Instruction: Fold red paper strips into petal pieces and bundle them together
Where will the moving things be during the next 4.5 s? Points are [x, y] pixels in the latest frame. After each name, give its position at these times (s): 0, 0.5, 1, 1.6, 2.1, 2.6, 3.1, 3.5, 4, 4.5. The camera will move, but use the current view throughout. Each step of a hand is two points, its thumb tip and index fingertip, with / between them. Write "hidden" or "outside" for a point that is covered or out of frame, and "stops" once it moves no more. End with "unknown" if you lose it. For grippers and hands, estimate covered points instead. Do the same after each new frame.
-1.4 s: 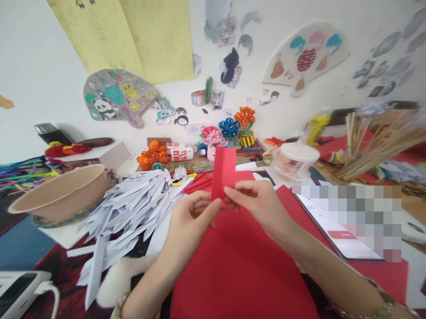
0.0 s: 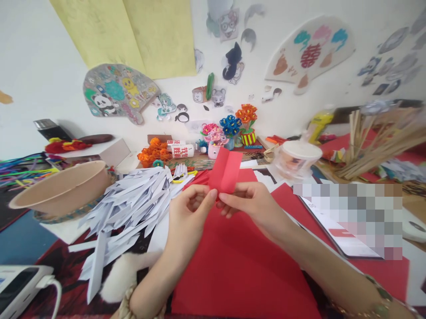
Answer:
red paper strip: [224, 174] [225, 175] [232, 172] [226, 178] [223, 199] [225, 210] [224, 211] [221, 212] [224, 215] [226, 216]
left hand: [217, 192]/[216, 199] [215, 190]/[216, 201] [226, 198]/[227, 209] [215, 192]/[214, 207] [216, 195]/[212, 208] [210, 196]/[214, 197] [218, 194]/[213, 198] [218, 195]/[212, 202] [221, 197]/[216, 203] [217, 193]/[217, 201]
right hand: [219, 196]/[214, 198] [220, 198]/[216, 200] [222, 194]/[224, 199] [217, 200]/[217, 205] [214, 200]/[226, 211] [217, 197]/[241, 210] [218, 197]/[243, 210] [217, 206]/[231, 216] [218, 204]/[246, 210] [219, 204]/[246, 209]

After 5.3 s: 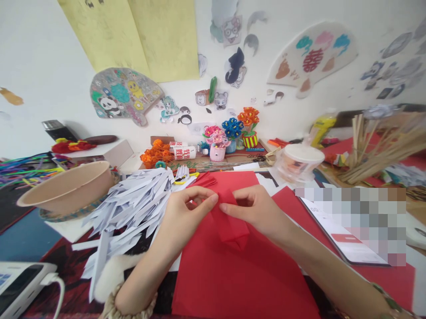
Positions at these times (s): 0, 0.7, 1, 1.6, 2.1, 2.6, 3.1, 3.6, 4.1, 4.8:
red paper strip: [230, 218] [234, 217] [233, 216] [225, 195] [225, 179] [221, 182] [222, 181] [221, 181] [221, 176] [230, 181]
left hand: [217, 196]/[218, 203] [222, 197]/[214, 218] [221, 193]/[211, 221] [216, 191]/[210, 199] [229, 201]/[220, 205] [226, 203]/[223, 212] [226, 198]/[221, 213] [208, 199]/[219, 201] [211, 191]/[207, 176] [217, 194]/[215, 205]
right hand: [220, 206]/[241, 216] [220, 202]/[247, 214] [222, 201]/[241, 215] [230, 185]/[225, 187] [222, 194]/[230, 207] [222, 197]/[226, 210] [223, 193]/[232, 211] [225, 191]/[234, 209] [221, 195]/[223, 204] [217, 202]/[219, 207]

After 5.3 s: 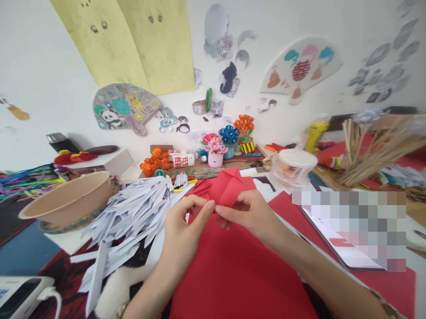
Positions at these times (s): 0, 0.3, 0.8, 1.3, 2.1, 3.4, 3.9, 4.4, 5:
left hand: [215, 203]/[214, 216] [215, 205]/[215, 219] [215, 204]/[214, 218] [214, 205]/[214, 221] [206, 200]/[211, 222] [219, 212]/[212, 228] [215, 206]/[213, 229] [223, 213]/[216, 230] [214, 206]/[207, 227]
right hand: [214, 210]/[216, 217] [214, 210]/[218, 218] [214, 213]/[218, 220] [214, 213]/[217, 220] [216, 213]/[221, 221] [217, 216]/[221, 223] [218, 218]/[218, 221] [221, 213]/[225, 220] [215, 219]/[221, 223]

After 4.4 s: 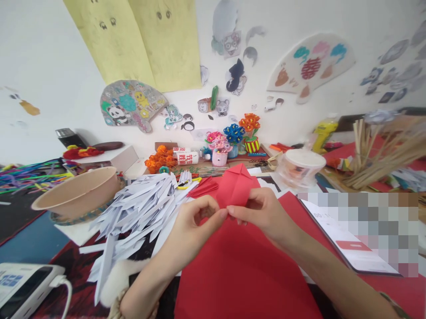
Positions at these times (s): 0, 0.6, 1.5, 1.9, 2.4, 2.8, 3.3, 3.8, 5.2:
red paper strip: [234, 188] [230, 194] [224, 206] [229, 214] [229, 215] [230, 218] [231, 221] stops
left hand: [229, 210]/[222, 226] [220, 203]/[213, 223] [219, 210]/[213, 213] [218, 217]/[219, 216] [218, 214]/[219, 216] [218, 212]/[223, 215] [219, 214]/[227, 215] [219, 215]/[228, 212] [224, 221]/[225, 221]
right hand: [227, 210]/[231, 217] [221, 215]/[227, 220] [230, 203]/[237, 207] [241, 221]/[237, 211] [240, 217]/[239, 216] [242, 214]/[235, 214] [246, 211]/[236, 218] [245, 215]/[235, 218] [243, 216]/[244, 227]

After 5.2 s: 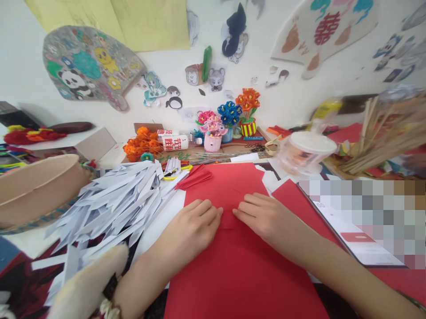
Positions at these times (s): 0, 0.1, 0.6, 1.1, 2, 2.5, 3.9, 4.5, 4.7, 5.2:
red paper strip: [228, 219] [228, 219] [228, 220] [224, 217] [225, 218] [226, 217] [225, 229] [225, 217] stops
left hand: [219, 220]/[219, 218] [218, 219]/[219, 215] [208, 217]/[220, 211] [213, 219]/[220, 213] [215, 222]/[220, 212] [210, 217]/[220, 210] [215, 206]/[216, 207] [212, 215]/[213, 218] [212, 214]/[215, 216] [213, 217]/[219, 218]
right hand: [240, 211]/[241, 222] [241, 211]/[241, 223] [260, 218]/[242, 221] [239, 212]/[230, 210] [237, 214]/[227, 211] [246, 214]/[235, 214] [231, 225]/[234, 228] [236, 213]/[239, 213] [240, 215]/[240, 214] [240, 211]/[240, 216]

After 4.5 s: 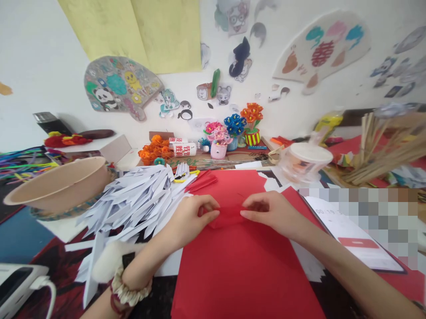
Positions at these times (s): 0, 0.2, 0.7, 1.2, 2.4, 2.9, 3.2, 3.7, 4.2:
left hand: [217, 214]/[218, 216] [217, 213]/[220, 215] [218, 216]/[224, 217] [217, 213]/[224, 218] [218, 214]/[226, 218] [218, 214]/[223, 219] [220, 218]/[221, 222] [224, 225]/[225, 223] [223, 222]/[227, 219]
right hand: [240, 213]/[242, 214] [243, 216]/[243, 215] [243, 213]/[243, 217] [243, 212]/[238, 217] [246, 210]/[240, 220] [239, 216]/[237, 222] [240, 215]/[238, 223] [241, 212]/[245, 221] [246, 212]/[242, 219]

